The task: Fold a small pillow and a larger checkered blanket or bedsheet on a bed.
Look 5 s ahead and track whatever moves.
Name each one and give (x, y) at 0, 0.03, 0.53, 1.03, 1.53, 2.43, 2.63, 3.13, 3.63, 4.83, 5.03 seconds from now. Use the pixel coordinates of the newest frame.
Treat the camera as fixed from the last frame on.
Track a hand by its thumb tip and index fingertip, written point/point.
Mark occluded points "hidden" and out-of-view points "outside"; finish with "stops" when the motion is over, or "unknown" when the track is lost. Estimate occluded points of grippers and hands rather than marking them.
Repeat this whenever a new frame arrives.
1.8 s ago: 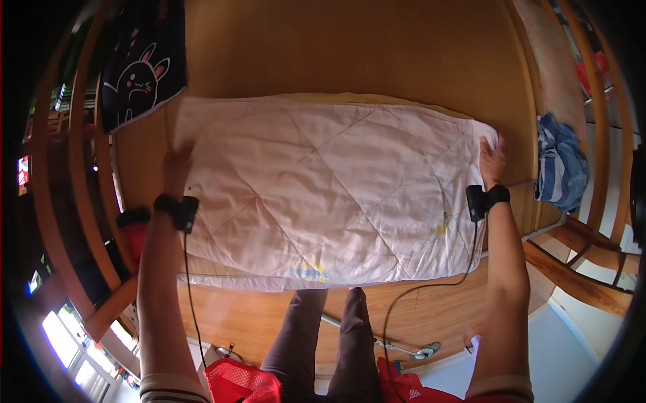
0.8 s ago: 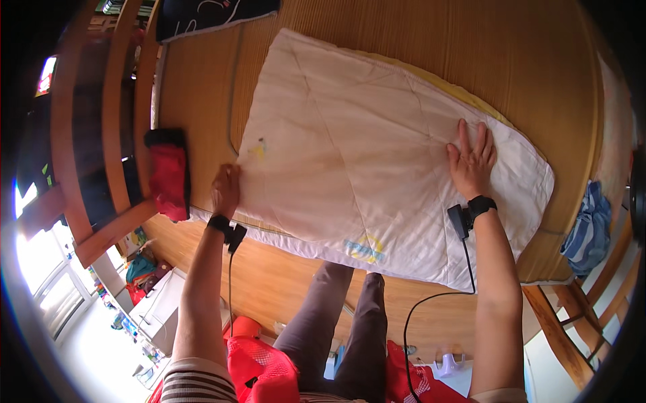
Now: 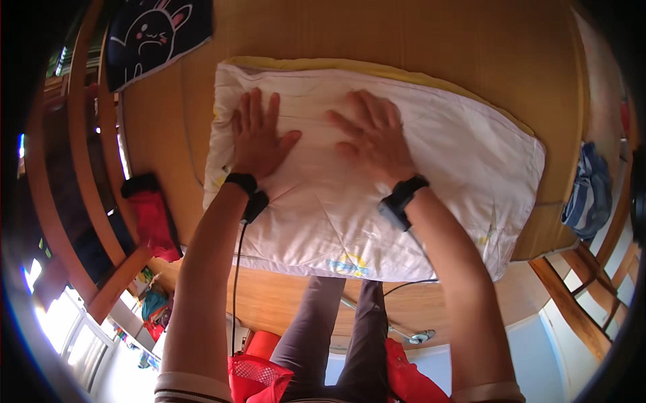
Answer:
yellow and white quilt: (358, 173) (358, 173) (358, 173) (358, 173) (368, 159) (365, 154) (366, 164) (359, 171) (346, 166) (345, 200) (289, 181)
left hand: (299, 131)/(277, 93) (298, 131)/(275, 93) (288, 129)/(266, 91) (287, 195)/(271, 163) (302, 195)/(285, 165) (436, 283)/(436, 249) (435, 290)/(437, 254) (428, 289)/(419, 259) (386, 313)/(383, 306) (333, 294)/(310, 266) (291, 278)/(286, 254)
right hand: (349, 141)/(343, 110) (359, 140)/(350, 109) (488, 153)/(504, 135) (475, 215)/(492, 196) (494, 220)/(505, 217) (497, 227)/(484, 223) (508, 239)/(497, 230) (393, 268)/(441, 226) (369, 252)/(370, 224) (365, 271)/(368, 243) (245, 289)/(252, 236)

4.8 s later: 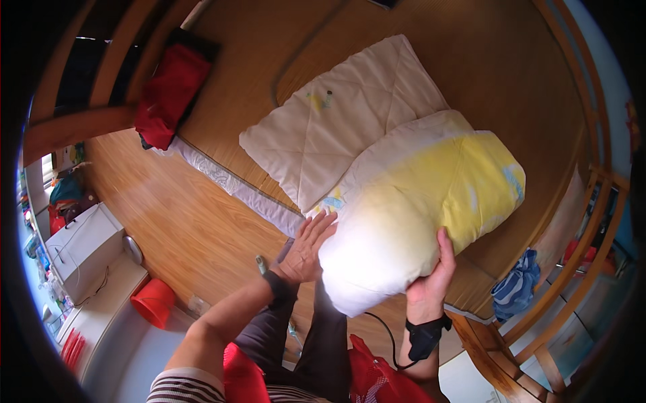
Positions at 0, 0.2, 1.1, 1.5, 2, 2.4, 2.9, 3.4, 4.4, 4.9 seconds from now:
yellow and white quilt: (404, 186) (392, 146) (350, 121) (360, 114) (308, 29) outside stops
blue checkered bedsheet: (517, 286) (517, 286) (517, 286) (517, 286) (517, 286) (517, 286) (517, 286) (517, 286) (505, 348) (454, 393)
left hand: (335, 263)/(341, 226) (320, 228)/(319, 204) (238, 144)/(236, 133) (299, 135)/(285, 111) (214, 76)/(214, 53) outside (332, 152)/(338, 133) (419, 230)/(444, 202) (400, 279)/(399, 259) (349, 305)/(347, 300)
right hand: (446, 231)/(433, 219) (399, 200)/(410, 164) (353, 99)/(365, 72) (383, 145)/(408, 141) (346, 45)/(375, 39) outside (362, 245)/(367, 238) (474, 268)/(478, 268) outside outside

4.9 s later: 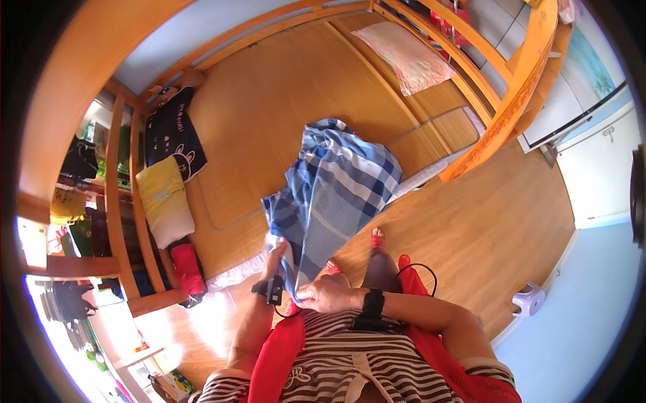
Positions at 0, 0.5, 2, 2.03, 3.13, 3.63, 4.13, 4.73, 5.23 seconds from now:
blue checkered bedsheet: (333, 191) (331, 205) (329, 254) (329, 251) (406, 172) (321, 113) (342, 210) (360, 203) (413, 173)
left hand: (279, 239)/(290, 243) (251, 214)/(265, 220) (355, 364)/(354, 353) (340, 359)/(338, 345) (199, 223)/(202, 220) (73, 264)/(68, 254) (175, 287)/(176, 278) (263, 182)/(255, 163) (378, 194)/(382, 185)
right hand: (298, 306)/(297, 303) (327, 286)/(318, 283) (356, 181)/(356, 178) (361, 162)/(359, 162) unknown

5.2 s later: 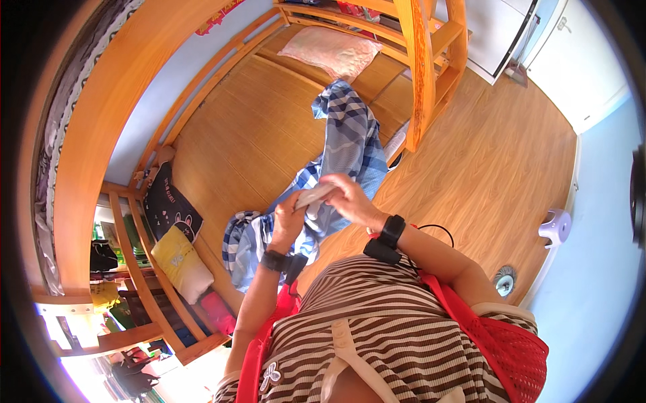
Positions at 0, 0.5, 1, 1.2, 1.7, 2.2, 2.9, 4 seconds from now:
blue checkered bedsheet: (328, 171) (335, 171) (297, 198) (294, 207) (297, 204) (295, 201) (290, 237) (288, 229)
left hand: (306, 202)/(308, 193) (296, 190)/(300, 178) (194, 248)/(198, 238) (181, 283)/(181, 275) (248, 270)/(223, 251) (274, 258)/(275, 236) (264, 381)/(272, 364) (294, 197)/(307, 198)
right hand: (332, 195)/(325, 182) (346, 200)/(344, 218) (378, 182)/(362, 184) (371, 174)/(361, 181) (294, 211)/(295, 216) (279, 245)/(284, 256) (331, 207)/(351, 190) (353, 259)/(350, 259)

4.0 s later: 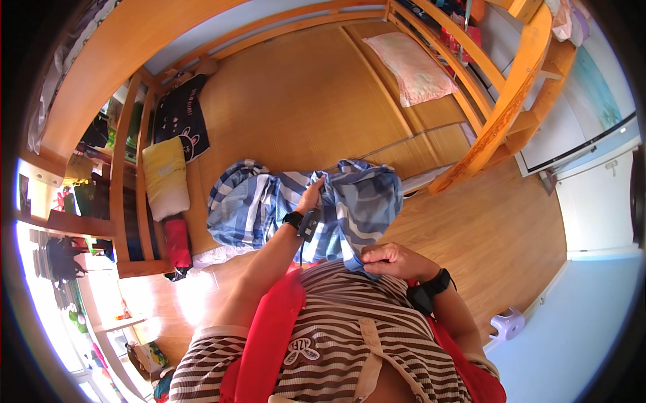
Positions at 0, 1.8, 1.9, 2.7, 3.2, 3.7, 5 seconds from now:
blue checkered bedsheet: (308, 207) (297, 202) (296, 202) (327, 221) (332, 211) (302, 197) (314, 196)
left hand: (321, 178)/(333, 186) (351, 224)/(354, 218) (351, 226)/(356, 221) (359, 203)/(354, 193) (261, 186)/(252, 181) (120, 152)/(128, 144) (240, 141)/(238, 136)
right hand: (366, 268)/(361, 266) (456, 159)/(451, 159) (477, 147)/(470, 148) (371, 205)/(374, 191) (433, 187)/(434, 177) (465, 208)/(464, 202) (482, 234)/(483, 231)

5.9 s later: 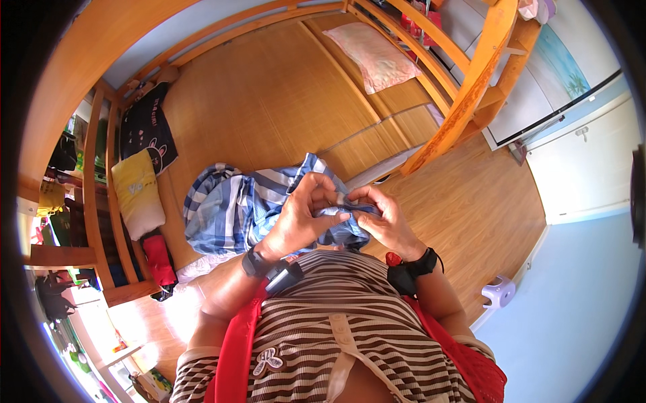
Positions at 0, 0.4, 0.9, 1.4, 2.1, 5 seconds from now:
blue checkered bedsheet: (262, 207) (264, 206) (264, 207) (263, 203) (264, 201) (361, 198)
left hand: (343, 217)/(335, 191) (353, 223)/(351, 213) (348, 212)/(348, 208) (324, 197)/(324, 188) (355, 201)/(351, 191) (300, 244)/(298, 240)
right hand: (356, 209)/(351, 202) (359, 197)/(351, 200) (356, 197)/(354, 198) (388, 176)/(385, 190) (363, 195)/(358, 193) (625, 132)/(617, 124)

